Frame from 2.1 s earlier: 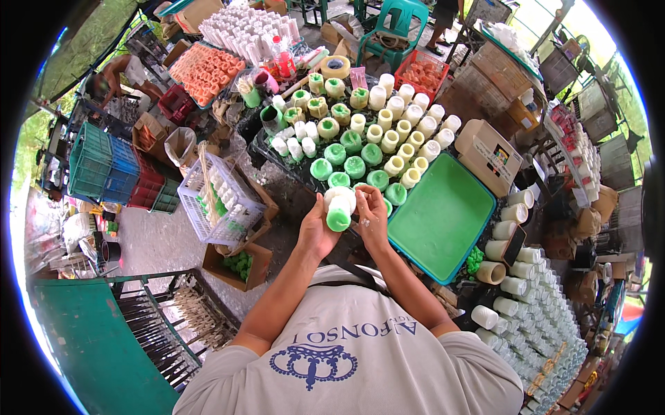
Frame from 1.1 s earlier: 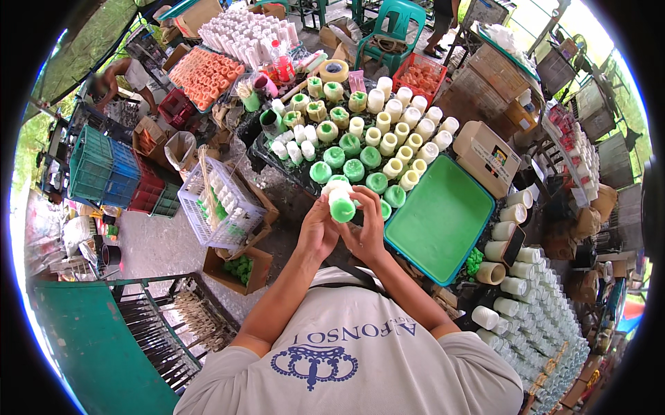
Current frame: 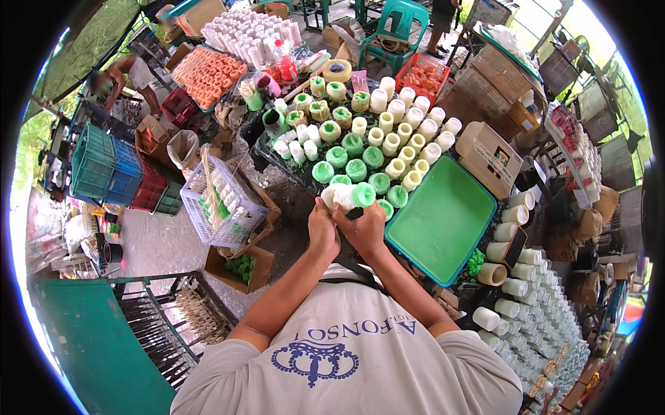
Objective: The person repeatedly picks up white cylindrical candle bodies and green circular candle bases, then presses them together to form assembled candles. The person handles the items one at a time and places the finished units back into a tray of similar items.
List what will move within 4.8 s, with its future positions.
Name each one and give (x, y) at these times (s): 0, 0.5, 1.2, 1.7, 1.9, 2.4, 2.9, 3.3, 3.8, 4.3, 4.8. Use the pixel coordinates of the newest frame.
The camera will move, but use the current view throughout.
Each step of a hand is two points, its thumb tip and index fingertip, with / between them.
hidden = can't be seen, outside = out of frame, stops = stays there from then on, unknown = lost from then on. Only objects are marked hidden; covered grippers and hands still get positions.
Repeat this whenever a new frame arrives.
white figure candle with green base: (356, 196) (377, 198) (391, 245) (380, 252) (391, 249) (419, 263) (427, 259) (427, 264) (422, 268) (422, 273) (429, 286)
cream rubber candle mold: (332, 196) (362, 197) hidden hidden hidden (414, 253) (422, 248) hidden hidden hidden (418, 266)
left hand: (317, 197)/(334, 191) (352, 184)/(367, 189) (401, 239)/(400, 246) (394, 244)/(393, 252) (403, 240)/(401, 250) (410, 256)/(423, 251) (417, 244)/(426, 244) (415, 246)/(417, 254) (414, 251)/(413, 261) (416, 255)/(414, 262) (425, 257)/(420, 259)
right hand: (340, 205)/(348, 193) (369, 211)/(381, 200) (381, 260)/(399, 254) (372, 267)/(392, 265) (384, 265)/(403, 263) (408, 265)/(425, 271) (416, 260)/(428, 265) (414, 266)/(422, 275) (412, 273)/(424, 279) (413, 276)/(425, 284) (418, 283)/(430, 291)

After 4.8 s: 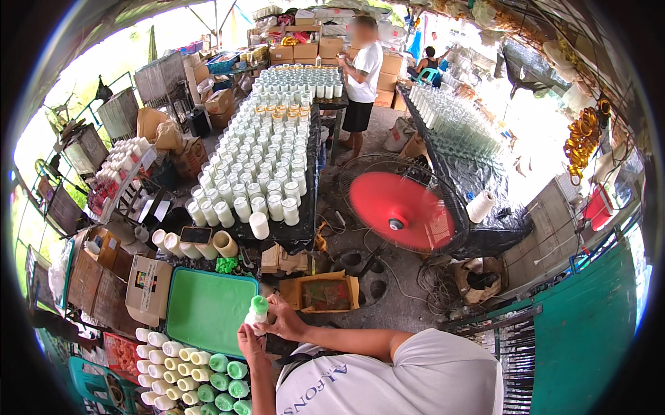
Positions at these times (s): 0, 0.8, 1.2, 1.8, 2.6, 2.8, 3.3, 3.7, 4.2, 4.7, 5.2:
white figure candle with green base: (258, 309) (256, 313) (255, 312) (251, 323) (257, 309) (257, 308) (259, 305) (244, 316) (216, 389) outside (178, 414)
cream rubber candle mold: (253, 324) (254, 330) (254, 331) (254, 338) (257, 333) (257, 332) (261, 331) (236, 341) outside outside outside
left hand: (241, 325)/(247, 323) (236, 325)/(256, 315) (237, 325)/(258, 316) (247, 330)/(257, 320) (242, 325)/(259, 318) (241, 325)/(258, 317) (245, 325)/(259, 317) (223, 344)/(232, 335) outside outside outside
right hand: (258, 326)/(258, 310) (257, 331)/(258, 321) (256, 331)/(256, 319) (256, 337)/(252, 324) (255, 327)/(254, 320) (255, 325)/(254, 320) (259, 321)/(257, 316) (252, 333)/(249, 323) (220, 383)/(218, 381) (180, 414)/(177, 404) (178, 414)/(172, 407)

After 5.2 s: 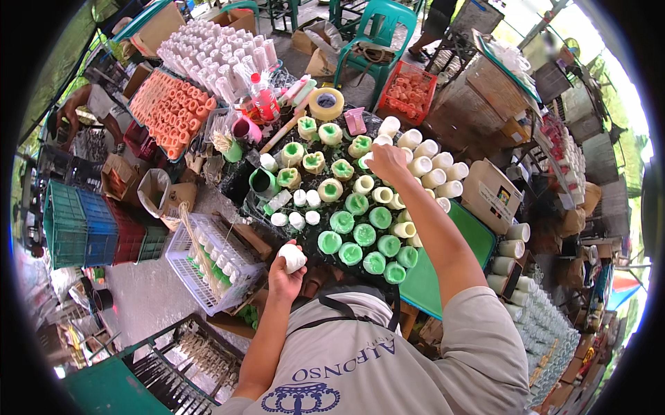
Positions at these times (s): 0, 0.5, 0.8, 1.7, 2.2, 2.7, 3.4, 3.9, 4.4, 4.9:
cream rubber candle mold: (292, 257) (287, 259) (289, 258) (310, 246) (330, 247) (328, 256) (314, 255) (295, 275) (292, 271) (284, 278)
left hand: (282, 252)/(291, 241) (275, 258)/(284, 247) (276, 258)/(286, 246) (294, 246)/(306, 232) (328, 248)/(324, 236) (319, 259)/(318, 249) (314, 265)/(303, 247) (294, 275)/(289, 255) (287, 269)/(293, 261) (282, 279)/(285, 270)
right hand: (368, 162)/(378, 157) (362, 170)/(369, 165) (359, 174)/(368, 166) (326, 252)/(320, 256) (332, 256)/(340, 252) (331, 260)/(341, 255) (318, 257)/(328, 252) (298, 271)/(300, 263) (363, 167)/(366, 150) (364, 166)/(365, 156)

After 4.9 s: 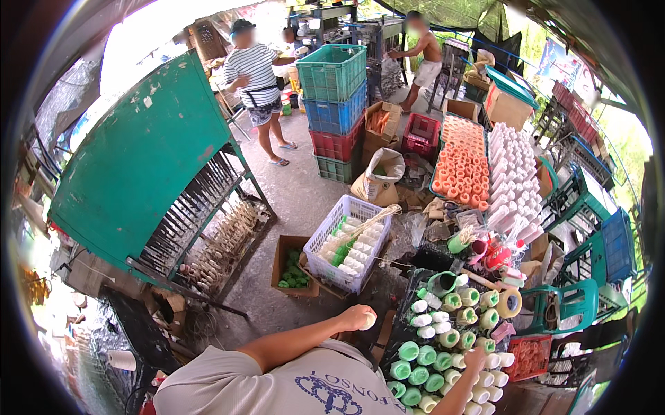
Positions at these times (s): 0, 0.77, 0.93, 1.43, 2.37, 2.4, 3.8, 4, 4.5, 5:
white figure candle with green base: (467, 355) (480, 352) (494, 347) (474, 318) hidden hidden (483, 312) stops
cream rubber candle mold: (367, 320) (363, 325) (362, 326) (362, 323) (357, 323) (357, 324) (415, 304) (412, 301) (391, 296) (385, 295)
left hand: (367, 318)/(374, 319) (362, 320)/(371, 320) (361, 321)/(371, 321) (362, 320)/(371, 319) (356, 320)/(364, 318) (356, 320)/(365, 318) (417, 301)/(424, 296) (415, 296)/(420, 296) (399, 284)/(400, 282) (393, 284)/(394, 283)
right hand: (468, 353)/(475, 350) (483, 353)/(490, 352) (493, 348)/(500, 347) (475, 321)/(482, 320) (482, 307)/(488, 311) (482, 307)/(488, 311) (414, 318)/(416, 316) (409, 316)/(408, 313) (385, 314)/(395, 311) (379, 313)/(388, 309)

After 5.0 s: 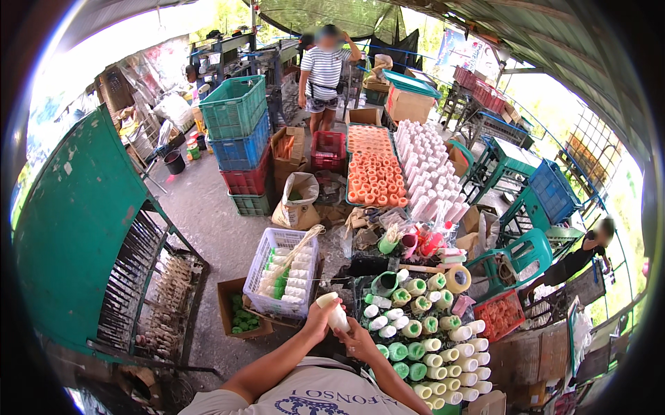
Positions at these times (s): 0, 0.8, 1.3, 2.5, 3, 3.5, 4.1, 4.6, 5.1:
cream rubber candle mold: (334, 312) (333, 309) (334, 305) (335, 289) (333, 292) (326, 294) (324, 291) (323, 283) (341, 305)
left hand: (337, 299)/(338, 298) (336, 298)/(338, 296) (333, 296)/(337, 295) (335, 293)/(349, 297) (334, 293)/(344, 295) (326, 294)/(338, 300) (324, 290)/(338, 296) (328, 289)/(335, 291) (345, 311)/(350, 300)
right hand: (335, 330)/(342, 323) (334, 328)/(342, 321) (338, 320)/(342, 321) (350, 310)/(355, 301) (347, 307)/(350, 300) (337, 309)/(341, 305) (338, 309)/(343, 300) (335, 305)/(341, 297) (330, 311)/(343, 292)

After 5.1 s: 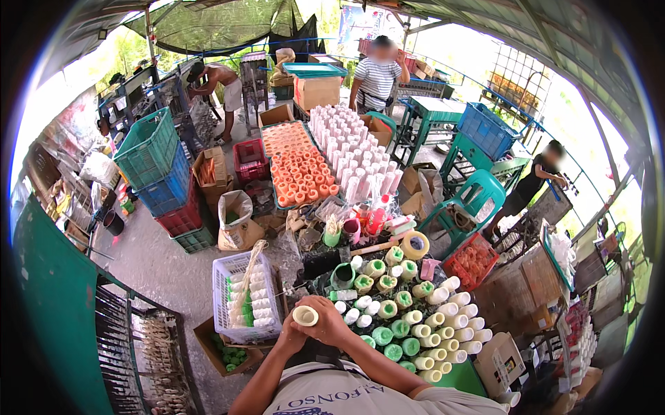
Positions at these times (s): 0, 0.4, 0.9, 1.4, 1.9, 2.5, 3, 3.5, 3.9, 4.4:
cream rubber candle mold: (304, 316) (304, 319) (309, 324) (322, 325) (319, 326) (316, 332) (318, 330) (353, 329) (434, 297) (425, 308)
left hand: (312, 320)/(312, 307) (303, 315)/(314, 310) (301, 320)/(312, 313) (311, 318)/(324, 314) (322, 317)/(331, 310) (317, 318)/(329, 315) (318, 319)/(331, 313) (336, 323)/(345, 328) (307, 329)/(309, 331) (291, 339)/(296, 339)
right hand: (295, 327)/(300, 305) (303, 323)/(303, 306) (299, 330)/(304, 312) (310, 329)/(318, 313) (319, 329)/(319, 314) (317, 336)/(318, 320) (322, 335)/(322, 316) (356, 334)/(362, 319) (434, 302)/(439, 292) (425, 311)/(426, 304)

